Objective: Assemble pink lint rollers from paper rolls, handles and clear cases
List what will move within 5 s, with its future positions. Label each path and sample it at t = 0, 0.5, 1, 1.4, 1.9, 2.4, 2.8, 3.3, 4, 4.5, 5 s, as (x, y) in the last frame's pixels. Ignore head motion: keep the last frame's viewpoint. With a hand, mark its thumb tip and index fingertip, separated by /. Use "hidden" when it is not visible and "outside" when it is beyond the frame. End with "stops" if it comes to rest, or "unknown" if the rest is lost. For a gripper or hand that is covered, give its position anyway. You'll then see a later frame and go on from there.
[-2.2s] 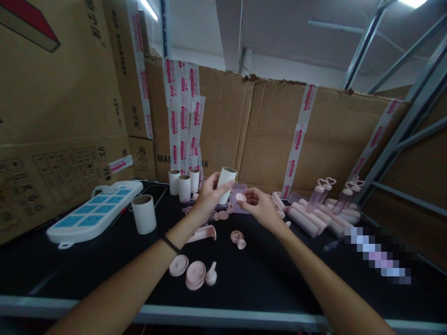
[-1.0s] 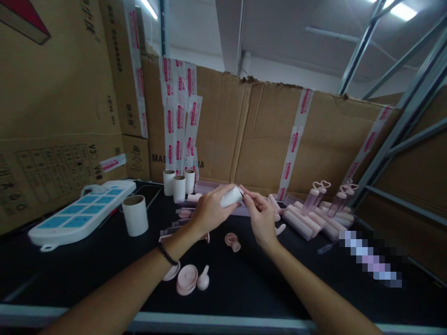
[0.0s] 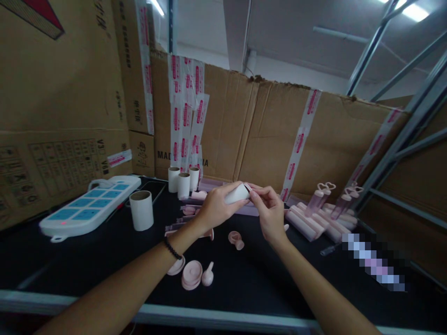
white paper roll: (237, 195) (236, 195) (222, 187) (211, 188) (213, 188) (215, 189) (214, 189) (225, 188) (226, 187) stops
pink round end cap: (248, 187) (247, 190) (226, 171) hidden hidden hidden hidden hidden hidden hidden hidden
pink round end cap: (223, 215) (223, 215) (223, 215) (223, 215) (229, 222) (228, 223) (229, 219) (237, 206) (241, 200) (242, 196) (245, 196)
left hand: (247, 202)/(247, 186) (244, 202)/(247, 186) (230, 178)/(227, 169) (205, 173)/(210, 177) (207, 174)/(207, 176) (210, 175)/(208, 175) (210, 175)/(207, 175) (225, 177)/(212, 176) stops
right hand: (253, 194)/(256, 197) (250, 199)/(249, 202) (247, 195)/(243, 188) (227, 220)/(226, 219) (228, 224)/(229, 212) (226, 227)/(230, 220) (230, 224)/(231, 217) (235, 209)/(238, 206) (242, 198)/(242, 199) (238, 201)/(245, 195) (240, 201)/(246, 192)

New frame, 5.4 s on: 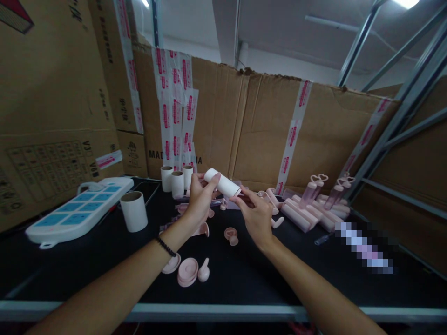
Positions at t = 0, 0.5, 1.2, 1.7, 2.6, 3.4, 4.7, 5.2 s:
white paper roll: (223, 183) (223, 182) (225, 189) (231, 201) (221, 193) (221, 195) (224, 197) (229, 199)
pink round end cap: hidden hidden (221, 173) (234, 181) (221, 176) (222, 178) (224, 180) (228, 182)
pink round end cap: (238, 193) (238, 193) (228, 206) (230, 220) (219, 211) (219, 211) (223, 214) (230, 216)
pink roller frame: hidden hidden hidden hidden (268, 215) (264, 211) (244, 201) (245, 207)
left hand: (219, 175)/(207, 177) (221, 175)/(207, 175) (225, 177)/(220, 178) (236, 186)/(234, 185) (219, 179)/(223, 180) (220, 179)/(224, 182) (222, 185)/(225, 185) (230, 187)/(227, 185)
right hand: (233, 198)/(237, 186) (233, 199)/(236, 190) (222, 211)/(232, 189) (221, 225)/(242, 171) (262, 208)/(266, 205) (262, 208)/(261, 204) (242, 191)/(238, 196) (242, 190)/(241, 198)

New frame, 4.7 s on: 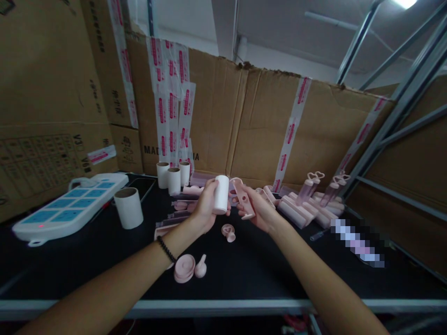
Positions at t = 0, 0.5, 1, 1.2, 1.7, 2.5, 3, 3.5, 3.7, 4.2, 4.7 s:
white paper roll: (221, 194) (227, 196) (226, 196) (228, 197) (232, 197) (233, 198) (236, 199) (241, 197) (241, 199) (241, 200) (211, 190)
pink round end cap: (220, 211) (228, 213) (229, 214) (232, 214) (234, 215) hidden hidden hidden hidden hidden hidden
pink roller frame: (242, 198) (242, 203) (246, 198) (243, 199) (245, 199) (242, 206) (242, 209) (247, 208) (247, 209) (246, 211) (217, 190)
left hand: (220, 181)/(223, 181) (228, 183)/(225, 182) (226, 184)/(221, 182) (229, 185)/(224, 183) (234, 187)/(229, 184) (243, 193)/(239, 180) (245, 196)/(244, 182) (247, 203)/(243, 173) (248, 205)/(245, 175) (248, 202)/(243, 176) (216, 172)/(227, 180)
right hand: (239, 188)/(235, 193) (239, 187)/(239, 195) (246, 186)/(239, 188) (245, 186)/(238, 193) (245, 185)/(239, 188) (248, 180)/(241, 186) (248, 180)/(242, 188) (260, 184)/(251, 190) (261, 185)/(251, 191) (259, 187)/(248, 189) (260, 174)/(254, 174)

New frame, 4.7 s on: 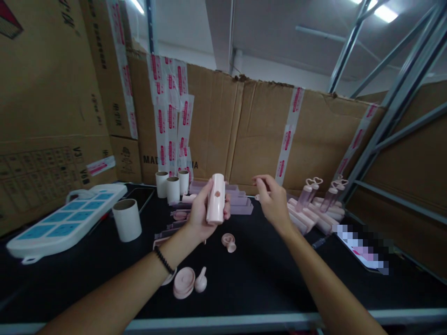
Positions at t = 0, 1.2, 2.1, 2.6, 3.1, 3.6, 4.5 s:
white paper roll: (211, 199) (210, 199) (218, 211) (220, 250) (210, 224) (210, 199) (214, 200)
pink roller frame: (217, 199) (220, 198) (231, 215) (230, 265) (221, 234) (221, 199) (225, 200)
translucent purple handle: hidden hidden hidden (186, 201) (216, 176) (248, 198) (245, 200)
left hand: (216, 181)/(227, 188) (209, 181)/(216, 183) (233, 197)/(233, 198) (240, 255)/(257, 241) (227, 210)/(247, 212) (219, 183)/(219, 185) (230, 184)/(222, 183)
right hand: (260, 182)/(253, 182) (222, 246)/(227, 236) (244, 201)/(243, 201) (187, 215)/(189, 211) (217, 179)/(219, 179) (247, 204)/(247, 196) (248, 201)/(247, 202)

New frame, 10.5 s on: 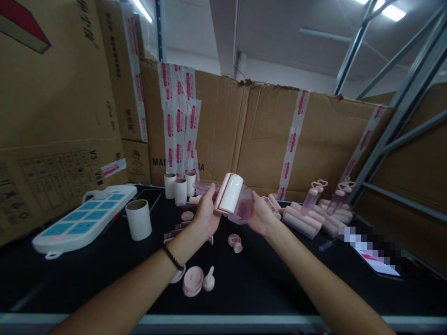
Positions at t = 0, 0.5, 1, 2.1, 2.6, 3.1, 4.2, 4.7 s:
white paper roll: (232, 194) (237, 196) (235, 192) (240, 199) (245, 203) (235, 200) (236, 197) (214, 199)
pink roller frame: (222, 193) (228, 194) (226, 189) (232, 191) (238, 195) (232, 188) (241, 189) (221, 192)
translucent purple handle: (205, 188) (209, 188) (206, 180) (211, 178) (219, 181) (218, 171) (254, 173) (236, 176)
clear purple roller case: (242, 206) (247, 208) (246, 200) (250, 203) (247, 205) (236, 203) (235, 200) (213, 202)
left hand: (217, 181)/(223, 186) (223, 182)/(226, 187) (222, 178)/(222, 186) (227, 183)/(227, 187) (235, 189)/(234, 190) (230, 182)/(229, 184) (229, 185)/(220, 179) (213, 178)/(205, 176)
right hand: (251, 187)/(239, 193) (258, 190)/(243, 198) (256, 180)/(243, 186) (250, 185)/(249, 186) unknown

